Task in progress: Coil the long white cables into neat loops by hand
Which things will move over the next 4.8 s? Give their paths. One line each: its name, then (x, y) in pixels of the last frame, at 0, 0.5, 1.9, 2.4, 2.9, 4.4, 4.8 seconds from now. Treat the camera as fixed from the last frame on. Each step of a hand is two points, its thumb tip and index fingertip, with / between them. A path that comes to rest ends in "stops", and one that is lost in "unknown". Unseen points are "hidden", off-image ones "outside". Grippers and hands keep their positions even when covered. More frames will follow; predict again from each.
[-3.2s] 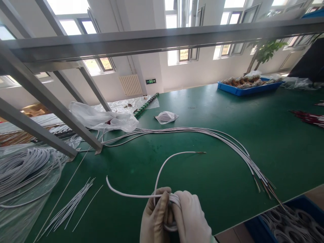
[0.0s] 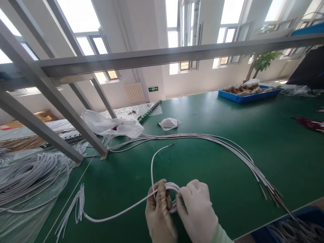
long white cable: (171, 196) (174, 199) (174, 212) (180, 221) (181, 221) (178, 223) (178, 223)
white twist tie: hidden hidden (169, 186) (175, 204) (176, 204) (177, 204) (176, 202)
right hand: (181, 193)/(181, 202) (179, 190)/(175, 191) (174, 206)/(177, 210) (179, 208)/(180, 209) (179, 202)/(185, 209) (183, 209)/(180, 212) (183, 213)/(177, 203)

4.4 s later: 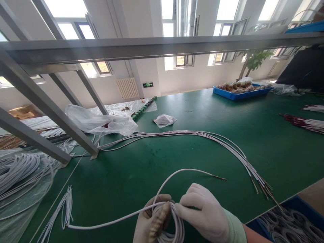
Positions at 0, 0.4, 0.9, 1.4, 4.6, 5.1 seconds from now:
long white cable: (173, 223) (173, 223) (175, 223) hidden (174, 211) (176, 206)
white twist tie: (172, 204) (171, 201) hidden hidden (176, 197) (177, 186)
left hand: (171, 203)/(169, 198) (170, 201)/(171, 200) (175, 204)/(175, 206) unknown
right hand: (179, 209)/(175, 212) (179, 213)/(173, 203) (179, 211)/(179, 209) (183, 209)/(190, 214) (187, 182)/(196, 199) (184, 211)/(173, 203)

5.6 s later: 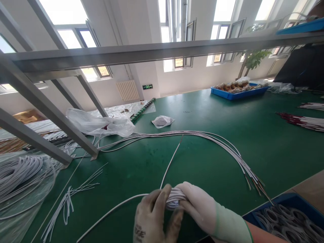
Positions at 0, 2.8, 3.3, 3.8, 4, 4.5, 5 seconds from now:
long white cable: (174, 198) (158, 199) (166, 196) (165, 201) (165, 203) (167, 212) (168, 213)
white twist tie: hidden (171, 197) (164, 191) (158, 187) (160, 188) hidden hidden
right hand: (179, 200)/(173, 196) (182, 200)/(183, 210) (176, 194)/(174, 204) (173, 192)/(171, 196) (169, 191)/(167, 195) (165, 194)/(168, 196) (167, 194)/(171, 198)

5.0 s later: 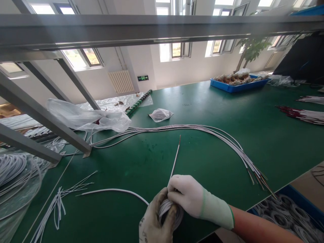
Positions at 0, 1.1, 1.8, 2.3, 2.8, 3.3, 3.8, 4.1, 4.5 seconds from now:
long white cable: (172, 213) (170, 214) (171, 215) (171, 215) (177, 217) (179, 216) (180, 216) (177, 207) (177, 201)
white twist tie: hidden (172, 196) (172, 201) hidden hidden hidden hidden hidden (181, 191)
left hand: (170, 202)/(165, 190) (168, 204)/(166, 197) (169, 206)/(167, 197) (173, 210)/(172, 200) (183, 214)/(177, 195) (187, 213)/(176, 186) (181, 215)/(178, 187) (179, 203)/(179, 191) (177, 200)/(177, 190)
right hand: (170, 194)/(174, 198) (178, 184)/(174, 188) (173, 208)/(171, 208) (173, 206)/(179, 205) (182, 215)/(188, 208) (184, 211)/(194, 212) (184, 209)/(196, 210) (182, 192)/(192, 198) (185, 169)/(188, 189)

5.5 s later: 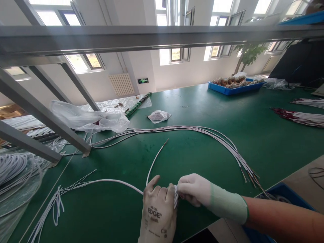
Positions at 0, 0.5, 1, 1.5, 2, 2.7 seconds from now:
long white cable: (175, 197) (176, 200) (177, 197) (178, 203) (176, 195) (179, 198)
left hand: (170, 196)/(176, 186) (175, 198)/(178, 188) (174, 195)/(178, 186) (177, 201)/(181, 189) (173, 193)/(178, 184) (177, 193)/(181, 184)
right hand: (176, 182)/(183, 194) (184, 188)/(186, 192) (185, 180)/(184, 184) (185, 193)/(187, 194) (182, 176)/(184, 184) (183, 188)/(185, 190)

